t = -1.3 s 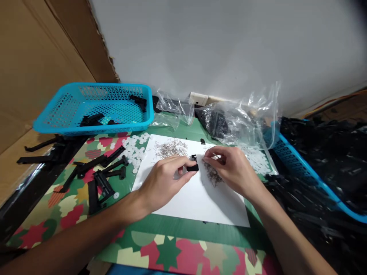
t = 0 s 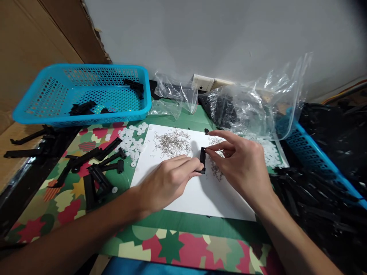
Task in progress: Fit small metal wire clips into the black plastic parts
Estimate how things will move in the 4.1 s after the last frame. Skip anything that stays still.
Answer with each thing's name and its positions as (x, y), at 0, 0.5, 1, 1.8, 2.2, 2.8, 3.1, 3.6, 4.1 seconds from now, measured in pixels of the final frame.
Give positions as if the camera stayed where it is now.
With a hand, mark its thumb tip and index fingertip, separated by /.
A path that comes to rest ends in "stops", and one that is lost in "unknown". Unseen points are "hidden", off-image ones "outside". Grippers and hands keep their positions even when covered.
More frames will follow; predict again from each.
black plastic part: (202, 162) (198, 159) (197, 156) (197, 157) (199, 158) stops
small metal wire clip: (206, 150) (202, 149) (204, 148) (209, 146) (212, 147) (212, 149) (213, 149) (222, 145) hidden
left hand: (198, 172)/(201, 173) (196, 168)/(196, 167) (195, 165)/(197, 162) (192, 162)/(205, 155) (192, 163)/(204, 158) (193, 166)/(203, 164) stops
right hand: (215, 152)/(209, 135) (207, 149)/(203, 140) (221, 136)/(213, 137) (216, 129)/(208, 136) (217, 130)/(209, 135) (215, 133)/(209, 139) (214, 134)/(209, 141) (229, 128)/(217, 130) (209, 152)/(214, 159)

